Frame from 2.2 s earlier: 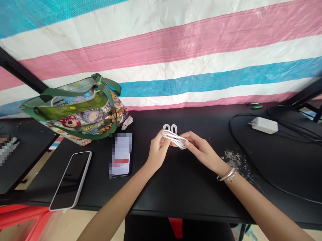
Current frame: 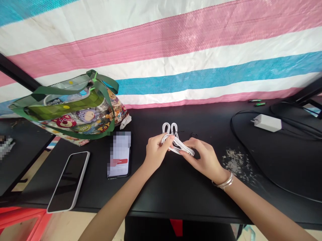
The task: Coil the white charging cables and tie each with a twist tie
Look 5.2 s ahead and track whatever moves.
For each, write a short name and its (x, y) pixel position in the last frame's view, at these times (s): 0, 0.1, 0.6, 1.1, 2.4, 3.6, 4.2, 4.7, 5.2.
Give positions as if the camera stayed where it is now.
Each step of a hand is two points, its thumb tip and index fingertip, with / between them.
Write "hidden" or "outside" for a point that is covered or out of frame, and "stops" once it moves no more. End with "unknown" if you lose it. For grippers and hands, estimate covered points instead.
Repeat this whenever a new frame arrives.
white charging cable: (178, 145) (178, 144) (175, 141) (175, 139) stops
left hand: (172, 135)/(170, 149) (172, 134)/(170, 149) (169, 129)/(167, 146) (170, 130)/(168, 145) (170, 134)/(168, 146) (172, 132)/(170, 143) stops
right hand: (178, 149)/(179, 151) (179, 147)/(181, 148) (183, 142)/(179, 145) (178, 145)/(179, 142) (181, 141)/(183, 140) (185, 136)/(186, 136) stops

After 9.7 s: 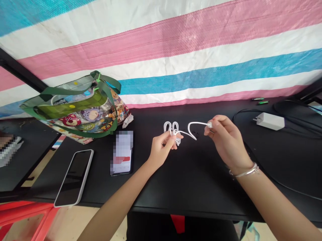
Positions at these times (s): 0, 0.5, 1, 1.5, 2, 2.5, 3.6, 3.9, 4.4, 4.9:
white charging cable: (184, 134) (190, 136) (190, 140) (189, 140) (189, 138) (186, 138) (183, 142) (184, 142) (185, 144) (188, 146)
left hand: (177, 133)/(183, 140) (182, 137)/(187, 144) (181, 138)/(186, 147) (181, 138)/(186, 146) (182, 139)/(177, 150) (187, 143)/(185, 143) (191, 144)/(182, 149) (189, 143)/(182, 150) (191, 145)/(184, 150) (195, 148)/(189, 154)
right hand: (210, 119)/(212, 123) (211, 116)/(213, 120) (218, 114)/(220, 119) (215, 116)/(216, 119) (217, 111)/(221, 119) (202, 125)/(202, 127) (182, 141)/(180, 144) (184, 140)/(181, 142) (185, 140)/(179, 141) (185, 140)/(184, 144)

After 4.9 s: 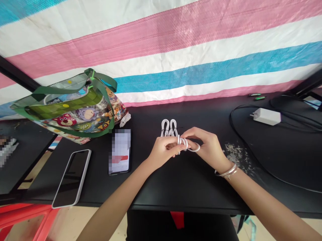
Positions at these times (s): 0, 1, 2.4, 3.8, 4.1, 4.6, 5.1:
white charging cable: (185, 143) (186, 147) (192, 148) (189, 149) (186, 147) (184, 144) (184, 147)
left hand: (192, 145)/(186, 152) (187, 141)/(180, 150) (187, 148)/(184, 146) (189, 158)/(187, 150) (187, 156)/(188, 155) (193, 155)/(183, 163) (184, 142)/(186, 163)
right hand: (182, 138)/(182, 142) (182, 141)/(183, 141) (183, 137)/(195, 141) (184, 135)/(173, 139) (184, 139)/(176, 139) (185, 141)/(176, 132) (184, 140)/(174, 135)

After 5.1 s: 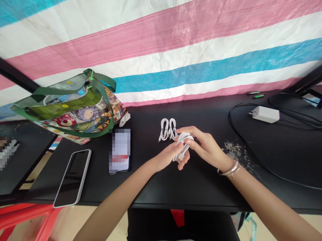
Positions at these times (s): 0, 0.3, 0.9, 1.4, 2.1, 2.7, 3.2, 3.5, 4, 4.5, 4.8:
left hand: (183, 140)/(185, 161) (184, 137)/(186, 160) (187, 137)/(185, 150) (188, 139)/(187, 150) (187, 138)/(185, 153) (186, 137)/(182, 155) (186, 138)/(182, 157) (185, 137)/(182, 159) (184, 137)/(189, 152) (184, 136)/(186, 151) (185, 139)/(183, 156)
right hand: (183, 139)/(173, 133) (185, 138)/(173, 133) (186, 136)/(174, 130) (187, 135)/(173, 133) (186, 139)/(174, 138) (186, 139)/(174, 135) (186, 138)/(174, 136) (185, 137)/(174, 137) (184, 137)/(177, 141) (183, 136)/(170, 133) (184, 136)/(171, 134)

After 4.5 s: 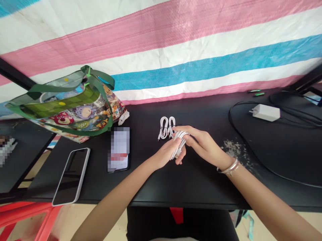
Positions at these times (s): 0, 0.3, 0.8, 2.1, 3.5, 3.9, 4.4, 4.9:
white charging cable: (180, 143) (181, 141) (181, 142) (172, 136) (174, 137) (169, 132) (173, 136) (176, 138)
black twist tie: hidden hidden hidden (190, 129) (188, 128) (180, 135) (185, 133) (189, 134)
left hand: (184, 134)/(185, 150) (185, 137)/(183, 155) (193, 147)/(186, 150) (175, 138)/(178, 139) (177, 139)/(178, 138) (176, 133)/(177, 134) (180, 138)/(179, 140) (183, 141)/(182, 145)
right hand: (182, 135)/(169, 131) (183, 135)/(170, 132) (185, 138)/(174, 138) (196, 125)/(191, 129) (191, 129)/(190, 128) (180, 137)/(182, 136) (183, 131)/(187, 131) (189, 124)/(199, 125)

